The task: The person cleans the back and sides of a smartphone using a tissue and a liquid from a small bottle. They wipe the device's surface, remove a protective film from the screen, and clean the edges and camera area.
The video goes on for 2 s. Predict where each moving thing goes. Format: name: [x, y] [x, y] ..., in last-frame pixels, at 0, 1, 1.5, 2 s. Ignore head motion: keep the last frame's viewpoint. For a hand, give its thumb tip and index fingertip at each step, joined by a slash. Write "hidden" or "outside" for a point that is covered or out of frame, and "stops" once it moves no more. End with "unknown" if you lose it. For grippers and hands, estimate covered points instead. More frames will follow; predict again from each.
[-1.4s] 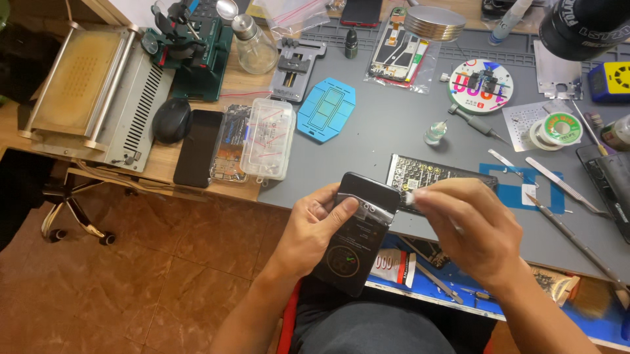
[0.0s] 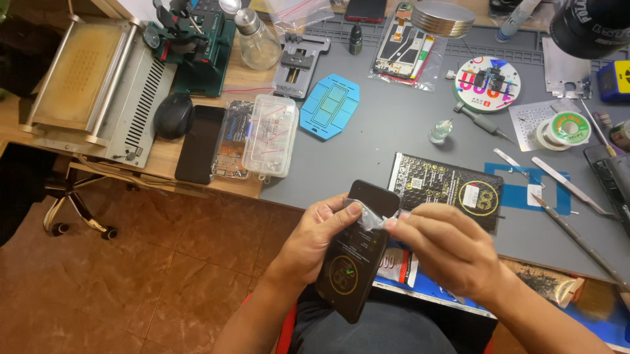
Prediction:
black smartphone with protective film: [356, 251] [375, 221] [379, 209] [386, 201]
small white tissue wad: [390, 223] [394, 201] [389, 195] [406, 182]
left hand: [361, 207]/[368, 211] [382, 221]/[387, 195] [384, 221]/[383, 195] [377, 221]/[378, 196]
right hand: [411, 225]/[393, 216] [411, 207]/[403, 199] [397, 210]/[392, 200] [415, 188]/[416, 182]

